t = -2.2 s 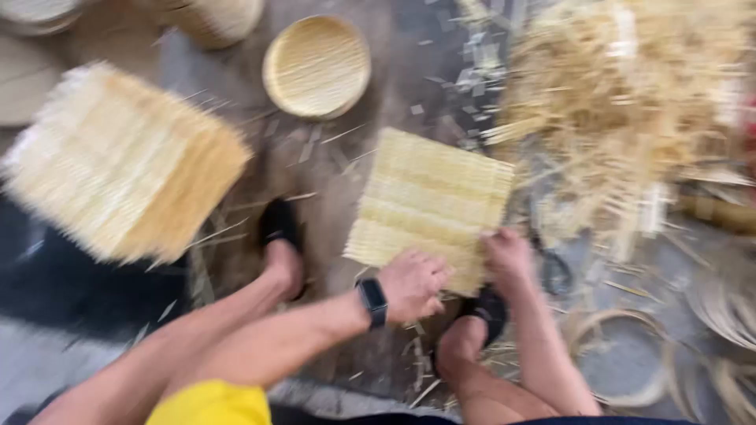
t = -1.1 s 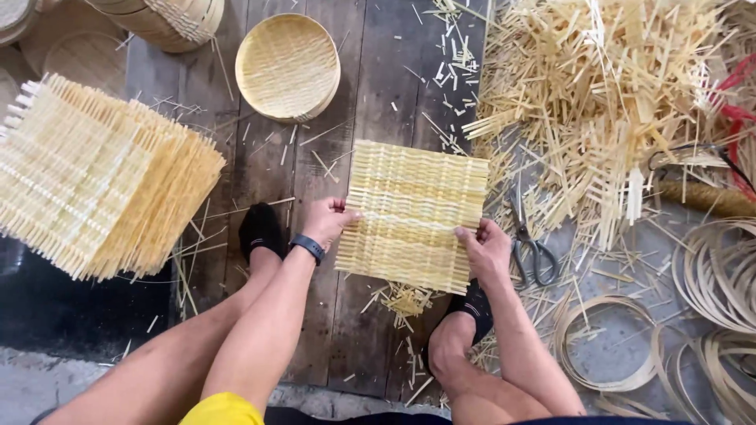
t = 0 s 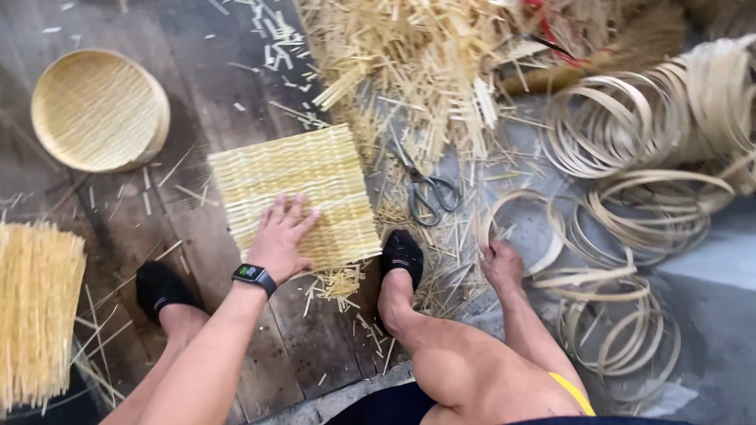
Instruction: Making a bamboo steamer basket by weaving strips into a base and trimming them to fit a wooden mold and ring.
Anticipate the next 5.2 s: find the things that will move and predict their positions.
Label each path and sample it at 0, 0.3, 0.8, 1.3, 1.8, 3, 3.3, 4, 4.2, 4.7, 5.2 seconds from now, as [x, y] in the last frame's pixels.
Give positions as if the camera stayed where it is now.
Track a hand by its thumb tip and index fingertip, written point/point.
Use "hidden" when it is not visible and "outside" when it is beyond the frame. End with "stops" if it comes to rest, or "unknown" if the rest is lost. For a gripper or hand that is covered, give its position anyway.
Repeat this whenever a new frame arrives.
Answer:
bamboo hoop: [522, 233] [507, 194] [545, 225] [441, 240] outside hidden hidden outside outside [63, 296] [217, 223]
left hand: [312, 268]/[320, 211] [315, 264]/[323, 209] [314, 264]/[320, 207] [339, 206]/[323, 174] [270, 197]/[302, 198] [284, 210]/[293, 228] [256, 187]/[281, 255] [169, 179]/[196, 191] [202, 174]/[223, 196] [212, 185]/[219, 173] [267, 215]/[257, 206]
right hand: [483, 249]/[488, 247] [491, 230]/[487, 228] [523, 223]/[523, 215] [577, 166]/[557, 188] [339, 184]/[328, 142] [310, 232]/[307, 225] [305, 256]/[303, 255] [386, 137]/[353, 155] [384, 137]/[367, 160] [349, 153]/[353, 148] [356, 175]/[361, 162]

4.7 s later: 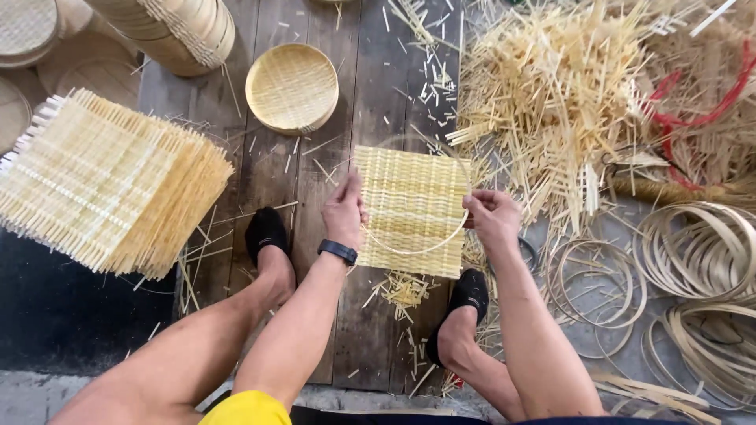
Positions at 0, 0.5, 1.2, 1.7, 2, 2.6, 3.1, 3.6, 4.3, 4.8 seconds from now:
woven bamboo mat: [409, 211] [409, 211] [409, 211] [409, 211] [409, 211] [421, 217] [407, 227] [398, 225] [418, 210] [416, 206]
bamboo hoop: [409, 195] [403, 221] [404, 230] [401, 237] [399, 242] [407, 232] [402, 232] [394, 226] [407, 217] [405, 213]
metal scissors: [523, 250] [523, 250] [523, 250] [523, 250] [523, 250] [523, 250] [523, 250] [523, 250] [493, 246] [483, 265]
left hand: [354, 179]/[357, 172] [360, 221]/[354, 211] [352, 226]/[348, 221] [357, 224]/[352, 223] [356, 226]/[350, 226] [404, 182]/[402, 180] [401, 176]/[398, 180] [402, 190]/[394, 179] [411, 255]/[431, 213] [424, 247]/[426, 194]
right hand: [467, 198]/[468, 195] [449, 219]/[456, 210] [452, 230]/[453, 228] [453, 231]/[461, 227] [450, 239]/[455, 235] [373, 273]/[380, 237] [419, 177]/[421, 184] [485, 193]/[479, 195] [480, 273]/[502, 259] [478, 292]/[483, 287]

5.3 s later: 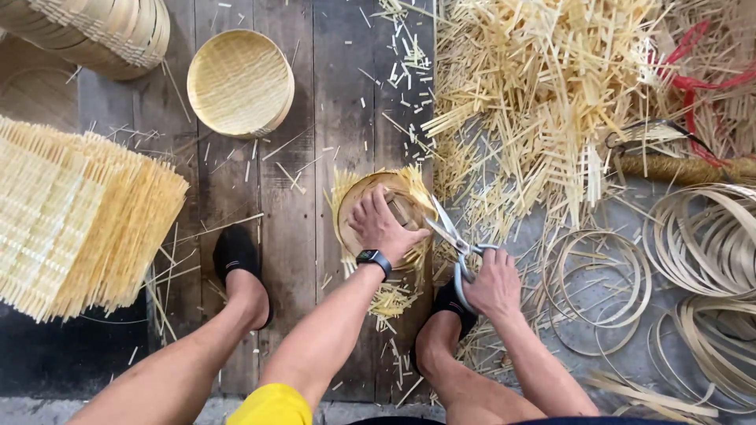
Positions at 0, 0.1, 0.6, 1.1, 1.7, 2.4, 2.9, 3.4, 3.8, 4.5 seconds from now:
woven bamboo mat: [380, 217] [383, 217] [391, 225] [393, 230] [396, 226] [394, 228] [392, 230] [390, 235] [390, 236] [383, 242]
bamboo hoop: [382, 220] [384, 220] [392, 226] [393, 231] [396, 229] [394, 229] [393, 230] [391, 235] [391, 236] [383, 242]
round wooden mold: [384, 217] [387, 217] [394, 224] [394, 230] [398, 228] [396, 228] [394, 230] [392, 235] [392, 238] [384, 243]
metal scissors: [459, 244] [455, 238] [465, 224] [458, 222] [458, 218] [464, 219] [465, 224] [457, 223] [457, 221] [450, 224]
left hand: [428, 234]/[385, 187] [427, 234]/[384, 188] [420, 247]/[393, 199] [408, 262]/[406, 202] [425, 235]/[387, 187] [420, 262]/[418, 209] [416, 263]/[398, 203] [398, 268]/[395, 201] [386, 274]/[406, 213] [402, 251]/[374, 178]
right hand: [458, 267]/[489, 256] [451, 262]/[483, 253] [466, 236]/[488, 228] [480, 233]/[492, 233] [465, 229]/[490, 217] [484, 234]/[493, 224] [484, 235]/[493, 223] [466, 239]/[491, 227] [466, 234]/[492, 225] [458, 241]/[484, 226]

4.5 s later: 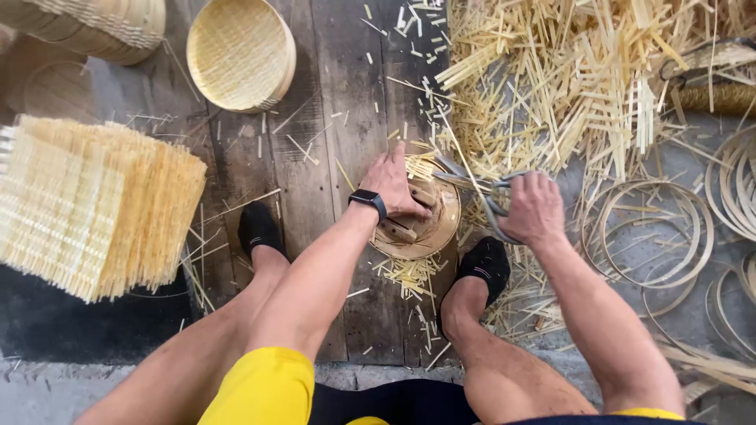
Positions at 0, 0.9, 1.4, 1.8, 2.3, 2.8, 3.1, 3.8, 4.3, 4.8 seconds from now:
metal scissors: [482, 187] [480, 189] [483, 187] [472, 190] [484, 185] [498, 186] [540, 170] [531, 170] stops
left hand: [430, 218]/[397, 141] [393, 226]/[411, 189] [426, 243]/[414, 187] [415, 246]/[413, 196] [403, 260]/[425, 211] [401, 260]/[433, 224] [411, 176]/[403, 167] [364, 190]/[361, 191] [367, 208]/[365, 205] [381, 230]/[385, 228]
right hand: [491, 204]/[521, 186] [486, 203]/[511, 188] [482, 202]/[513, 186] [497, 205]/[506, 187] [505, 196]/[518, 199] [501, 198]/[522, 193] [522, 208]/[564, 189] [455, 226]/[464, 219] [464, 223]/[463, 219] [451, 234]/[447, 235]

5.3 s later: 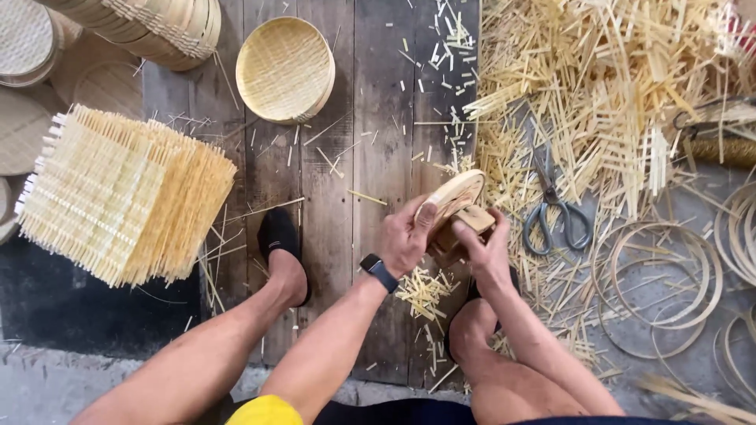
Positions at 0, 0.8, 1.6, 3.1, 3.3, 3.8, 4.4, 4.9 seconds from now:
woven bamboo mat: [446, 201] [396, 196] [315, 75] [275, 51] stops
bamboo hoop: [446, 201] [396, 196] [315, 75] [275, 51] stops
round wooden mold: [458, 217] [487, 228] [478, 217] [394, 196] [398, 200] [403, 204] [403, 204] hidden
woven bamboo mat: [92, 195] [92, 195] [92, 195] [72, 194] [78, 204] [58, 194] [277, 133] [415, 194]
left hand: [432, 209]/[431, 194] [341, 180]/[360, 184] [312, 130]/[321, 128] [167, 210]/[85, 152] [147, 232]/[93, 203] [86, 226]/[69, 206] [311, 196]/[306, 209] [362, 193]/[336, 178]
right hand: [457, 227]/[487, 209] [537, 242]/[518, 212] [546, 242]/[538, 217] [465, 219]/[455, 225] [469, 219]/[457, 228] [477, 222]/[464, 229] [515, 206]/[483, 207] [462, 212]/[466, 203]

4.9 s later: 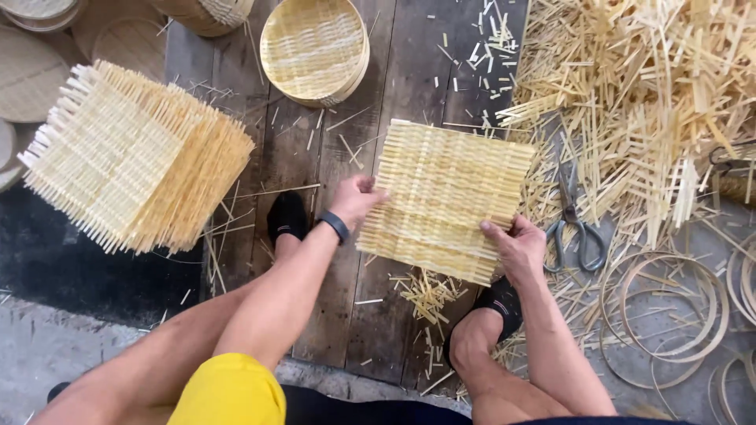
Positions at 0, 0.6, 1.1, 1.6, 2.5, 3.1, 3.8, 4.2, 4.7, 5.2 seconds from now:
bamboo hoop: [667, 306] [667, 306] [741, 271] [551, 257] [499, 263] [418, 249] [436, 224] outside stops
bamboo hoop: hidden hidden hidden hidden hidden hidden hidden hidden [734, 293] [535, 344]
left hand: [384, 191]/[359, 172] [386, 184]/[365, 165] [421, 169]/[414, 143] [498, 206]/[517, 194] [427, 138]/[499, 212] [345, 126]/[374, 143] [355, 105]/[376, 131] [375, 161]/[377, 149] [422, 176]/[420, 156] [491, 194]/[504, 233]
right hand: [484, 224]/[489, 216] [609, 258]/[632, 262] [707, 315]/[707, 308] [596, 250]/[622, 204] [513, 224]/[532, 189] [450, 267]/[478, 227] [468, 261]/[472, 244] [707, 313]/[750, 317] outside [517, 247]/[528, 236]

